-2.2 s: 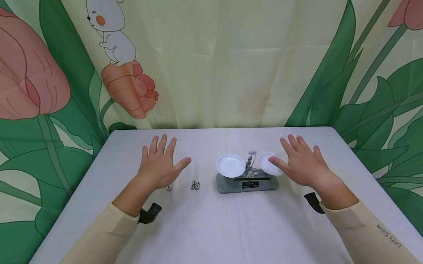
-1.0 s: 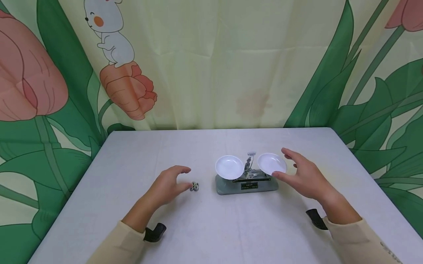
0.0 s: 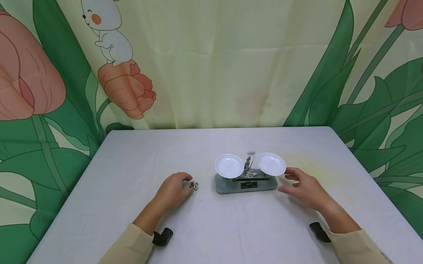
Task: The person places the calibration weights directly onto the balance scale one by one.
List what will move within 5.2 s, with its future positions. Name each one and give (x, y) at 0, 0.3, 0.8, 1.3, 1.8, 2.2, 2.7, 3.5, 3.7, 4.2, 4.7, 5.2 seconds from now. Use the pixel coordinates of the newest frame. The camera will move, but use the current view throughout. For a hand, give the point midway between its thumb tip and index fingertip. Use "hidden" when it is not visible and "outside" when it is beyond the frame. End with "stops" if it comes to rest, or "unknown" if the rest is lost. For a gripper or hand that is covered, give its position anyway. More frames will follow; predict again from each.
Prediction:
small silver calibration weight: hidden hidden hidden (191, 185) (190, 185) (189, 182) (192, 178) (206, 169) (211, 166) (222, 161) (226, 160) (228, 160)
left hand: (194, 187) (195, 187) (194, 188) (193, 188) (191, 188) (190, 185) (193, 180) (209, 172) (213, 169) (225, 163) (229, 161) (230, 162)

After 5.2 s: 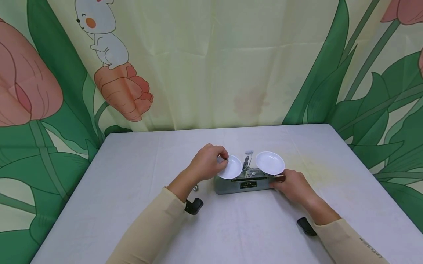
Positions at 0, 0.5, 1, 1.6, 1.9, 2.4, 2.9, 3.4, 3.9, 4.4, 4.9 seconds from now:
left hand: (229, 162) (229, 162) (229, 163) (229, 163) (226, 163) (214, 168) (198, 180) (194, 185) (194, 186) (195, 186) (194, 182)

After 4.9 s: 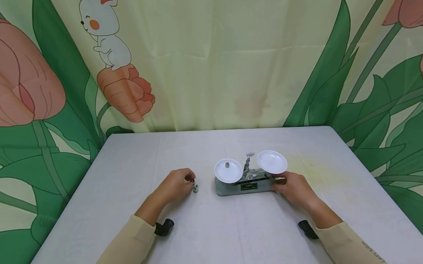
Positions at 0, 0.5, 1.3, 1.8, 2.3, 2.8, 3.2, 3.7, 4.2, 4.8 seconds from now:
silver calibration weight: (194, 181) (198, 177) (206, 172) (215, 168) (220, 167) stops
left hand: (195, 183) (200, 179) (209, 173) (217, 171) (224, 169) (226, 169) (226, 169) (226, 168) (219, 163) (204, 172)

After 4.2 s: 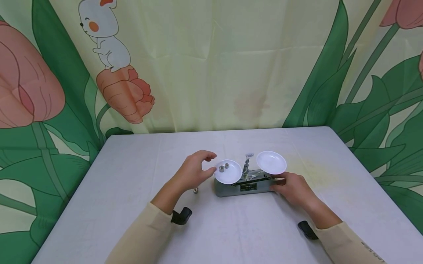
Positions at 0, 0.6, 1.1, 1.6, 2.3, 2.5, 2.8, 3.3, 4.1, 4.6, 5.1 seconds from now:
silver calibration weight: (196, 191) (196, 191) (196, 190) (195, 189) (196, 190) (196, 191) (196, 192) (199, 188) (210, 181) (218, 173) (226, 167)
left hand: (218, 164) (203, 173) (200, 185) (201, 191) (199, 194) (199, 195) (200, 196) (203, 190) (213, 183) (222, 176) (229, 170)

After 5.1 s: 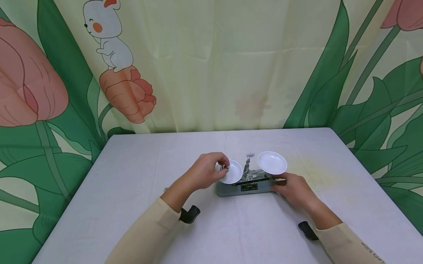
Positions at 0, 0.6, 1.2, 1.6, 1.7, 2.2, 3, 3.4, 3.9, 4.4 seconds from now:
left hand: (230, 170) (235, 170) (237, 170) (237, 170) (237, 169) (237, 169) (220, 170) (209, 179) (205, 184) (201, 188)

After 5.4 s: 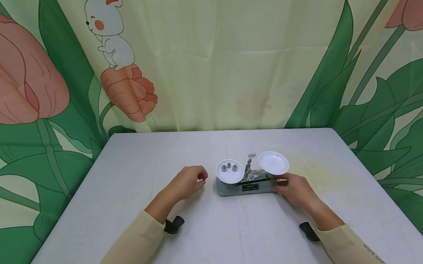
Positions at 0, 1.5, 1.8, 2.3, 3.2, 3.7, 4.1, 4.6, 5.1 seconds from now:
small silver calibration weight: (204, 180) (225, 168) (227, 168) (228, 169) stops
left hand: (207, 182) (228, 170) (230, 170) (232, 171) (233, 173) (233, 171) (233, 170) (216, 169) (197, 175)

